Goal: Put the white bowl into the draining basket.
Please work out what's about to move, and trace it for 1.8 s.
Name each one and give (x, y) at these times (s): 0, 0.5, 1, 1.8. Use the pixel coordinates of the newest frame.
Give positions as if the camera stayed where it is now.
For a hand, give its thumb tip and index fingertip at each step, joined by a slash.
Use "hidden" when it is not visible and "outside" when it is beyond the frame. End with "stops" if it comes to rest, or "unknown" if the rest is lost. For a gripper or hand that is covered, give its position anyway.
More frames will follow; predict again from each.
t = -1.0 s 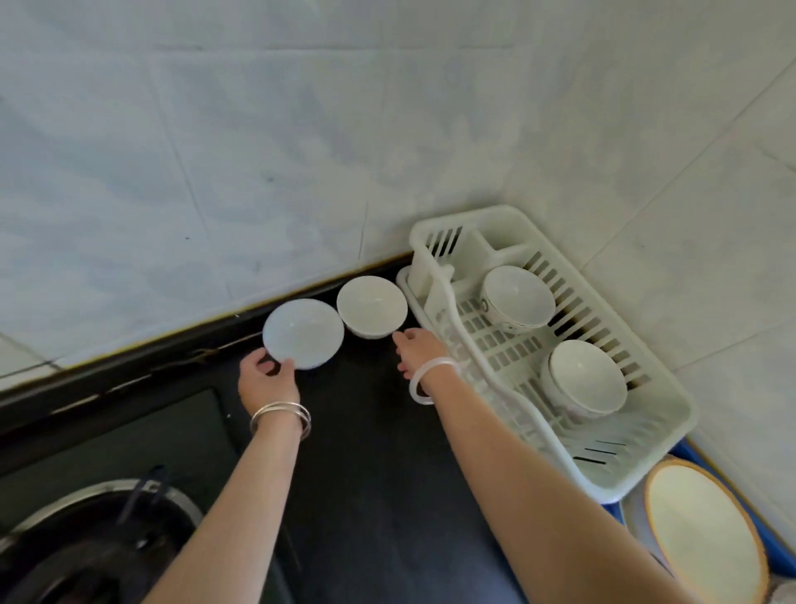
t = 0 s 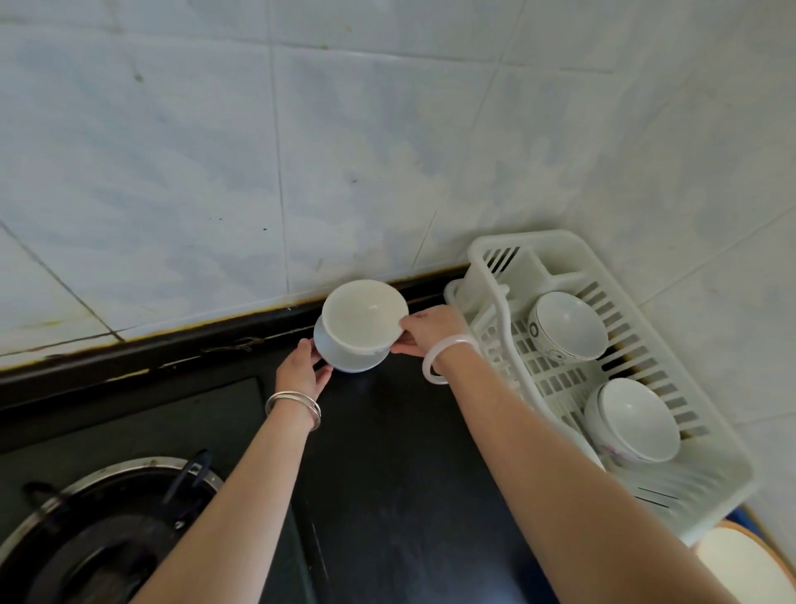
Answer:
white ceramic bowl: (364, 315) (357, 330) (385, 325) (584, 361)
bluish-white bowl with blue trim: (348, 351) (355, 365) (383, 364) (565, 393)
left hand: (307, 342)/(315, 341) (320, 341)/(319, 334) (348, 326)/(348, 314) (562, 332)/(552, 329)
right hand: (400, 325)/(397, 328) (391, 342)/(393, 338) (415, 332)/(414, 322) (625, 375)/(613, 380)

